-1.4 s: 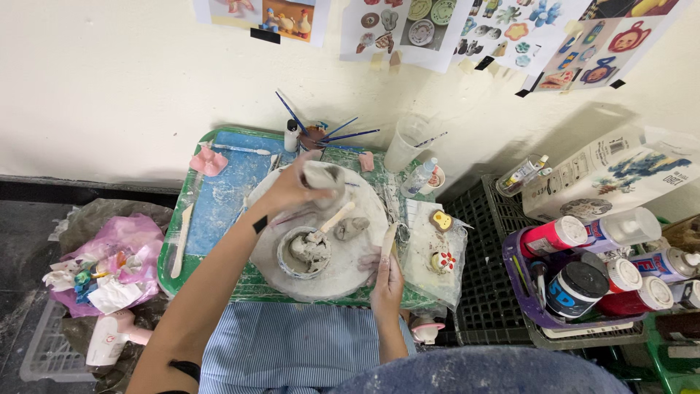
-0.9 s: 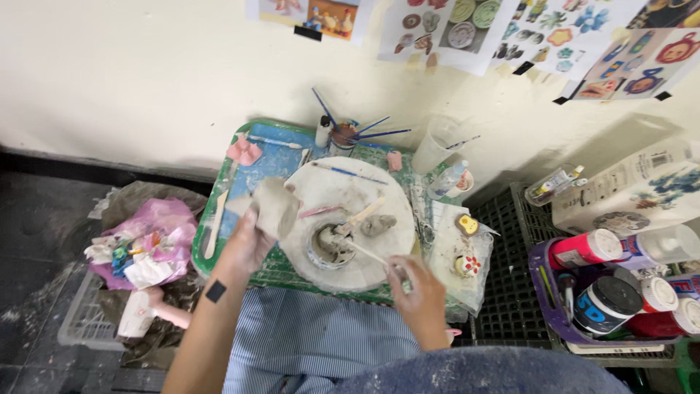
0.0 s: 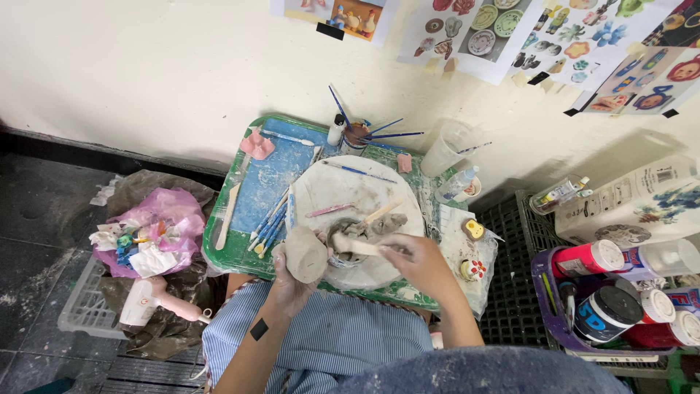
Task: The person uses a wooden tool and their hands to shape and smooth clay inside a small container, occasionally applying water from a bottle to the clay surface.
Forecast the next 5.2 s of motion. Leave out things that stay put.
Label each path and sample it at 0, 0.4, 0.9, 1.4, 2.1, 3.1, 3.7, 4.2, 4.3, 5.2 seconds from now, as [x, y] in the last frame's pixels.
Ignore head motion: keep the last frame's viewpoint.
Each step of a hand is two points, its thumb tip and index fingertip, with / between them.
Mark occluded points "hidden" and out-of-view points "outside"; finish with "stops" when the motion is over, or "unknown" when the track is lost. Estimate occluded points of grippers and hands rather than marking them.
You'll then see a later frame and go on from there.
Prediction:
gray clay pot: [305, 254] [303, 252] [309, 259] [294, 262] [294, 261] [303, 268] [301, 268] [297, 266] [296, 266] [302, 271]
wooden sculpting tool: [363, 247] [341, 269] [344, 293] [325, 299] [327, 308] [330, 278] [354, 274] [330, 295] [343, 293] [346, 296]
left hand: [275, 254]/[316, 233] [271, 253]/[313, 235] [278, 260]/[317, 241] [263, 270]/[304, 245] [265, 267]/[301, 247] [275, 272]/[314, 250] [269, 272]/[312, 248] [265, 271]/[307, 244] [262, 266]/[309, 240] [268, 267]/[310, 249]
right hand: [382, 251]/[378, 246] [352, 289]/[356, 278] [352, 308]/[357, 296] [334, 314]/[336, 304] [339, 321]/[340, 314] [341, 299]/[340, 281] [362, 296]/[362, 286] [350, 311]/[347, 301] [359, 308]/[357, 299] [360, 305]/[357, 292]

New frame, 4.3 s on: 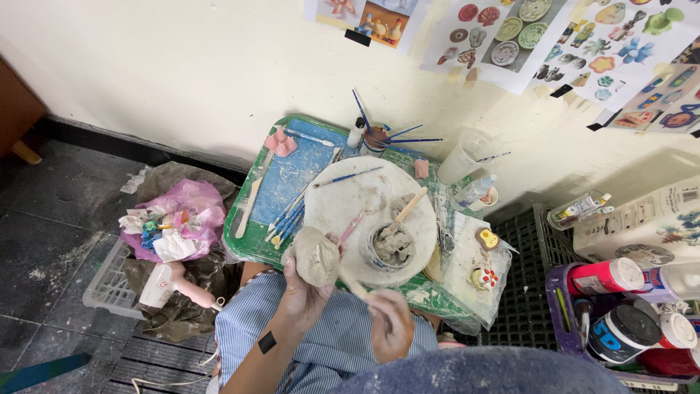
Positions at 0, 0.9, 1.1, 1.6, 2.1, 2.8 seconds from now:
wooden sculpting tool: [358, 289] [360, 292] [352, 270] [361, 272] [335, 301] [357, 280]
right hand: [373, 305]/[371, 296] [373, 302]/[372, 288] [365, 289]/[364, 277] [370, 288]/[371, 276] [346, 313]/[345, 301] [363, 293]/[366, 280]

